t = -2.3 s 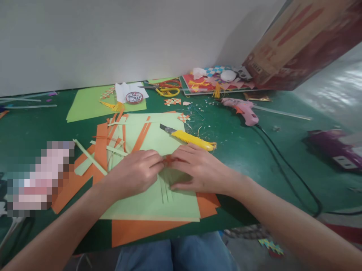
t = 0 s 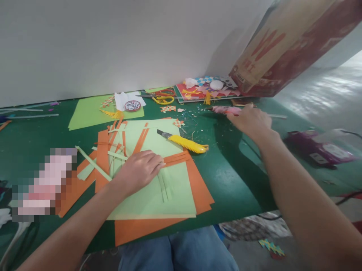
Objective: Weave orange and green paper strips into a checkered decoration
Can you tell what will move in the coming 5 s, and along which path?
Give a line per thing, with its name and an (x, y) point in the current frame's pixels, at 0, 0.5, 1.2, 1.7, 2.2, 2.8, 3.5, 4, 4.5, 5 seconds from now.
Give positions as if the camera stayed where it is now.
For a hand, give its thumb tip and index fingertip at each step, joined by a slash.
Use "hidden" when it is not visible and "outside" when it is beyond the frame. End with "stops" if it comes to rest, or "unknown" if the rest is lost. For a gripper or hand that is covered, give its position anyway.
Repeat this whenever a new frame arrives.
pink hot glue gun: (232, 111) (212, 126) (190, 144) (190, 144) (198, 144) (215, 142) (222, 141) (222, 142) (200, 146) (192, 145)
left hand: (164, 163)/(160, 165) (165, 162)/(161, 164) (164, 162)/(160, 164) (164, 162)/(160, 164) (159, 164)/(160, 165) (164, 162)/(158, 164) (168, 161)/(163, 164) (165, 158)/(165, 159) (162, 159)/(161, 160) (161, 159)/(160, 161)
right hand: (228, 115)/(244, 113) (215, 139)/(221, 126) (200, 153)/(201, 147) (199, 154)/(201, 147) (201, 156)/(210, 147) (217, 154)/(225, 147) (220, 153)/(233, 147) (223, 153)/(232, 148) (205, 157)/(212, 149) (200, 155)/(202, 151)

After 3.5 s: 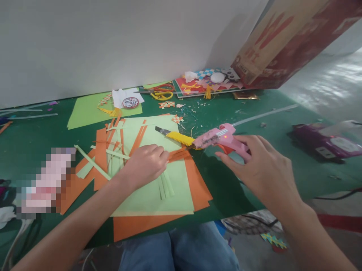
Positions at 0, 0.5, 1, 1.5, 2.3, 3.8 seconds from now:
pink hot glue gun: (221, 138) (221, 138) (198, 143) (189, 143) (190, 142) (226, 135)
left hand: (165, 159)/(160, 162) (162, 156)/(163, 156) (159, 157)/(158, 158) (158, 157)/(157, 159) stops
right hand: (218, 150)/(232, 143) (221, 150)/(230, 145) (203, 154)/(210, 145) (197, 153)/(200, 148) (197, 154)/(200, 148) (224, 147)/(235, 138)

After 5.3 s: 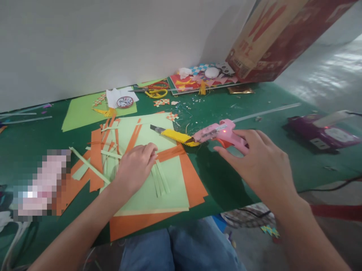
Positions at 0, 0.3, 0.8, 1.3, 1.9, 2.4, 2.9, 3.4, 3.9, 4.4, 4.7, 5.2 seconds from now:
woven orange and green paper strips: (157, 162) (157, 161) (157, 162) (157, 161) (154, 161) (153, 162) (151, 163) (151, 162) (147, 164) (146, 159) stops
left hand: (153, 156)/(154, 155) (156, 155)/(154, 152) (155, 155)/(154, 152) (152, 161)/(156, 161) (154, 166)/(156, 148) (154, 166)/(159, 148) (155, 166)/(160, 148) (154, 161)/(156, 145) (142, 167)/(145, 162) (152, 165)/(150, 170) stops

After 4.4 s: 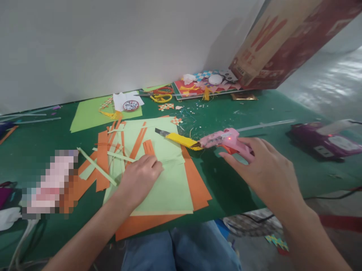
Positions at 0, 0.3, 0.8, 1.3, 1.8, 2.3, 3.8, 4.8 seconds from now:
pink hot glue gun: (226, 139) (224, 140) (223, 140) (221, 141) (193, 152) (186, 153) (195, 150) (224, 143)
left hand: (157, 167)/(154, 171) (156, 167)/(154, 171) (157, 168)/(154, 171) (155, 166)/(154, 172) (150, 168)/(152, 174) (150, 168)/(152, 173) (151, 169)/(154, 171) (155, 168)/(155, 172)
right hand: (223, 149)/(236, 146) (221, 149)/(235, 145) (221, 149)/(230, 145) (221, 151)/(230, 146) (198, 163)/(204, 155) (194, 163)/(195, 155) (197, 162)/(206, 153) (222, 155)/(237, 146)

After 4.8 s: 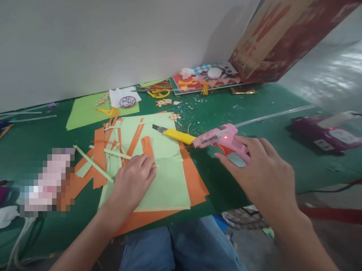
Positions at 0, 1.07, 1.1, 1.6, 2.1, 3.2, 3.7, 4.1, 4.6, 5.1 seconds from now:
pink hot glue gun: (222, 138) (234, 137) (234, 136) (233, 141) stops
woven orange and green paper strips: (152, 160) (150, 160) (150, 160) (147, 157) (147, 156) (138, 148) (137, 148) (136, 149) (138, 150) (145, 153)
left hand: (152, 164)/(152, 169) (150, 168)/(145, 159) (150, 168)/(146, 158) (140, 162)/(144, 149) (141, 156)/(141, 148) (137, 152)/(135, 135) (137, 152)/(134, 134) (136, 153)/(131, 134) (138, 154)/(132, 135) (141, 158)/(139, 139)
right hand: (219, 150)/(235, 141) (230, 144)/(243, 140) (229, 144)/(242, 140) (190, 158)/(190, 150) (164, 161)/(163, 160) (159, 153)/(158, 151) (155, 159)/(157, 161) (154, 158)/(161, 169) (154, 160)/(155, 155) (154, 164)/(162, 169)

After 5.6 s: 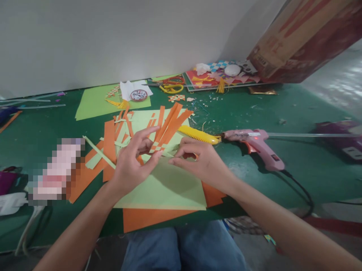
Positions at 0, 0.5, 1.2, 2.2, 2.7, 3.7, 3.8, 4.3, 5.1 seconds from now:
woven orange and green paper strips: (159, 148) (165, 152) (166, 155) (168, 156) (163, 159) (167, 151) (168, 152) (169, 154) (167, 149)
left hand: (159, 153)/(159, 128) (165, 158)/(167, 130) (162, 154)/(162, 131) (168, 157)/(167, 153) (156, 145)/(158, 150) (163, 154)/(163, 156) (165, 156)/(165, 159) (165, 158)/(168, 163) (163, 152)/(162, 155)
right hand: (168, 159)/(176, 163) (171, 155)/(175, 159) (168, 162)/(173, 168) (170, 160)/(172, 166) (170, 161)/(173, 166) (174, 152)/(169, 154) (173, 153)/(169, 154) (175, 152)/(175, 162) (187, 138)/(185, 148)

